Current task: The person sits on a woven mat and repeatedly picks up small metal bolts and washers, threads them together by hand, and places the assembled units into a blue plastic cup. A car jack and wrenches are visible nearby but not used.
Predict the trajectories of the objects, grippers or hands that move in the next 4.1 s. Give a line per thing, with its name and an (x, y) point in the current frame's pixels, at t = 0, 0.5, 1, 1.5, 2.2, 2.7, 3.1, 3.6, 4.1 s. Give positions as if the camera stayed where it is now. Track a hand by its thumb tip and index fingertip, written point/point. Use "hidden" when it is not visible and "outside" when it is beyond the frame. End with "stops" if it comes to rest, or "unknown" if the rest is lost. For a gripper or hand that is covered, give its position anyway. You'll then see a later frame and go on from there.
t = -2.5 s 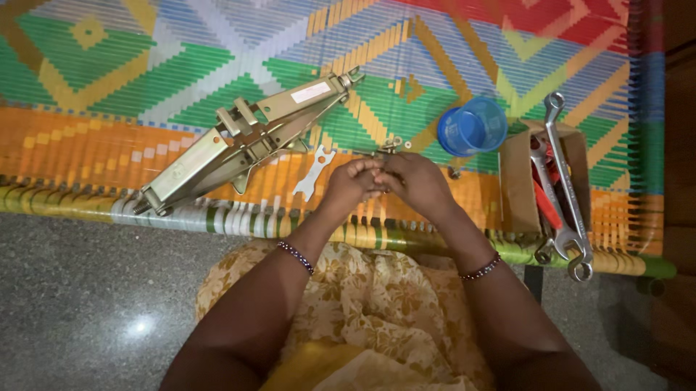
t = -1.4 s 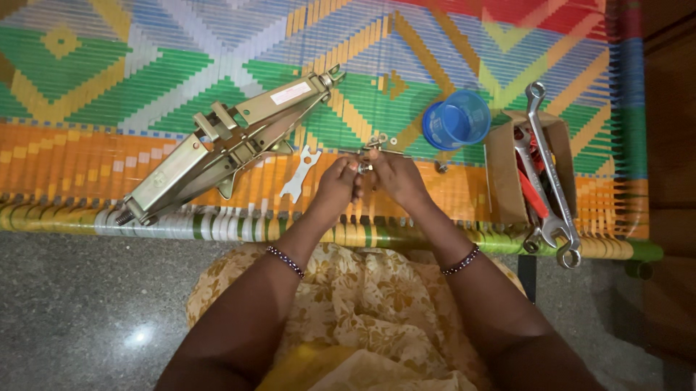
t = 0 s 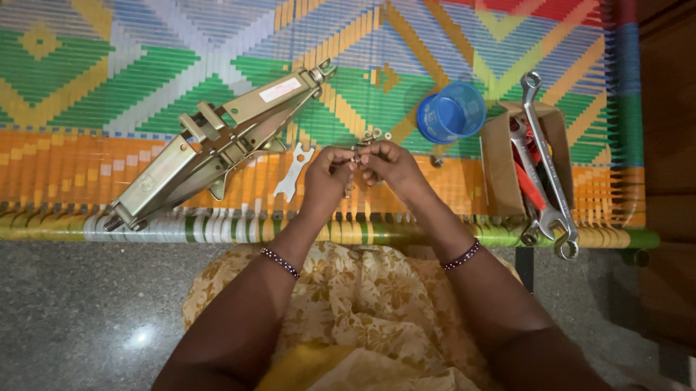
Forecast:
short steel bolt with washer and nut: (356, 160) (359, 163) (359, 164) (360, 164) (359, 160) hidden hidden hidden (442, 148)
left hand: (352, 163)/(352, 157) (349, 165)/(350, 164) (342, 164)/(346, 164) (340, 160)/(343, 154) (342, 161)/(344, 160) (342, 163)/(349, 159) (342, 163)/(343, 164) (335, 167)/(342, 158) (336, 168)/(340, 160)
right hand: (364, 156)/(361, 156) (362, 161)/(361, 157) (361, 164)/(360, 159) (363, 165)/(362, 158) (362, 162)/(359, 156) (359, 158)/(360, 156) (355, 163)/(354, 158) (425, 154)/(425, 150) (457, 144)/(457, 142)

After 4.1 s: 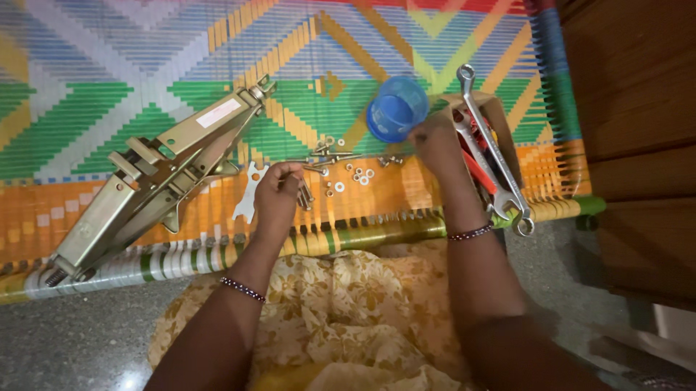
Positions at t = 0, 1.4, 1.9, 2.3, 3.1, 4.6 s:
short steel bolt: hidden hidden hidden hidden (316, 155) (319, 176)
flat silver washer: (339, 187) (339, 187) (339, 187) (339, 187) (339, 187) (322, 175)
left hand: (295, 177)/(298, 169) (292, 171)/(296, 166) (284, 169)/(286, 164) (285, 172)/(290, 165) (307, 166)/(308, 157) (316, 182)/(320, 172)
right hand: (414, 135)/(413, 133) (372, 153)/(366, 147) (343, 165)/(337, 155) (329, 167)/(320, 153) (326, 153)/(323, 147) (326, 171)/(327, 169)

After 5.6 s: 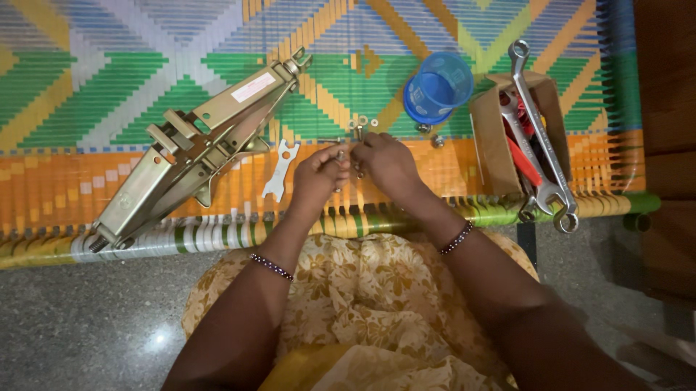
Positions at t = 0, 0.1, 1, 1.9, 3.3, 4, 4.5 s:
short steel bolt: (340, 155) (342, 155) (346, 157) (329, 150) hidden (325, 149) (330, 151)
left hand: (338, 161)/(346, 145) (339, 161)/(348, 150) (344, 164)/(348, 159) (328, 156)/(333, 144) stops
right hand: (363, 163)/(361, 158) (362, 165)/(360, 156) (354, 158)/(352, 151) (373, 159)/(369, 152) (348, 155)/(345, 151) (404, 122)/(401, 115) (391, 129)/(386, 126)

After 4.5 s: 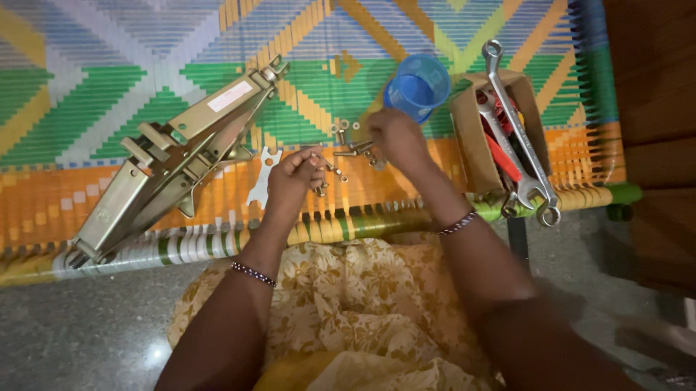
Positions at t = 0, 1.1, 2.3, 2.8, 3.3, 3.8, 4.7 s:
short steel bolt: (314, 155) hidden (335, 157) stops
left hand: (315, 157)/(320, 149) (323, 166)/(328, 160) (327, 163)/(331, 152) (325, 161)/(329, 153) (326, 163)/(328, 155) (327, 162)/(328, 152) (314, 157)/(322, 154)
right hand: (374, 131)/(370, 128) (330, 161)/(325, 154) (342, 144)/(341, 141) (357, 157)/(331, 154) (353, 157)/(329, 155) (357, 157)/(332, 155) (337, 159)/(333, 151)

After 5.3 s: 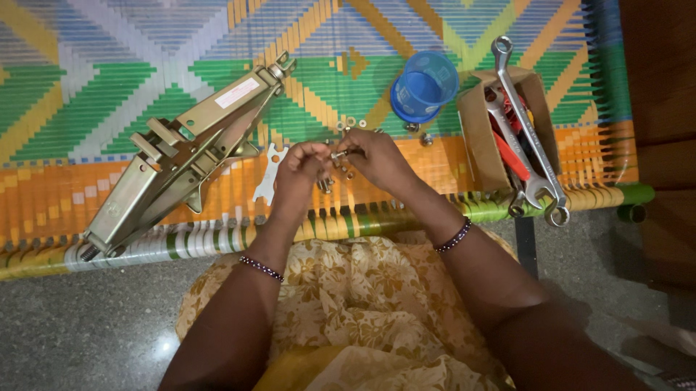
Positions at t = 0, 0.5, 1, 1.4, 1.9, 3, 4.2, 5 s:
short steel bolt: (339, 154) (339, 154) (338, 155) (340, 155) (336, 151) hidden hidden (411, 140)
left hand: (319, 156)/(324, 151) (321, 159)/(326, 148) (329, 162)/(330, 155) (327, 157)/(328, 153) (315, 157)/(321, 150) (309, 153)/(314, 147) (298, 149)/(301, 142) (298, 149)/(303, 144)
right hand: (349, 155)/(342, 148) (348, 156)/(344, 150) (345, 160)/(342, 151) (342, 162)/(341, 152) (339, 159)/(337, 149) (409, 141)/(410, 140) (396, 144)/(394, 138) (349, 153)/(344, 147)

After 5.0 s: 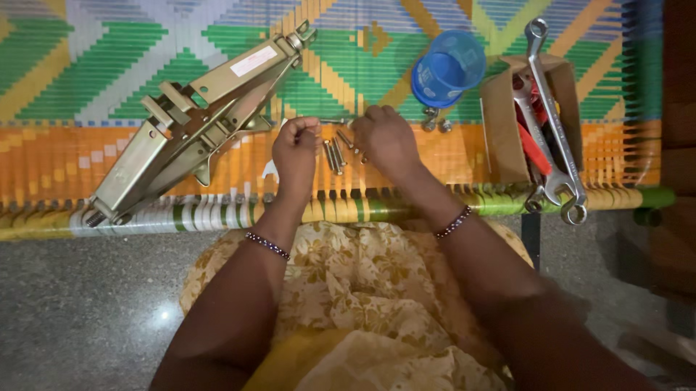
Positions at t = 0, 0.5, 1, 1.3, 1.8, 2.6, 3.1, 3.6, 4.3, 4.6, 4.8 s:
short steel bolt: hidden hidden (347, 128) (342, 136) (340, 133) (338, 129) (331, 131) (324, 133) (338, 130) (339, 140) (340, 141)
left hand: (310, 129)/(315, 124) (328, 136)/(334, 128) (341, 145)/(342, 129) (346, 142)/(344, 129) (320, 127)/(323, 120) (326, 134)/(331, 130) (341, 135)/(347, 138) (337, 138)/(333, 124) (333, 137)/(341, 129) (339, 141)/(343, 134) (340, 142)/(345, 137)
right hand: (362, 136)/(357, 129) (365, 128)/(362, 122) (355, 132)/(356, 125) (352, 135)/(351, 131) (363, 133)/(352, 123) (350, 134)/(352, 129) (344, 135)/(346, 133) (364, 130)/(365, 126) (356, 124)/(365, 121) (347, 130)/(348, 125) (349, 135)/(350, 131)

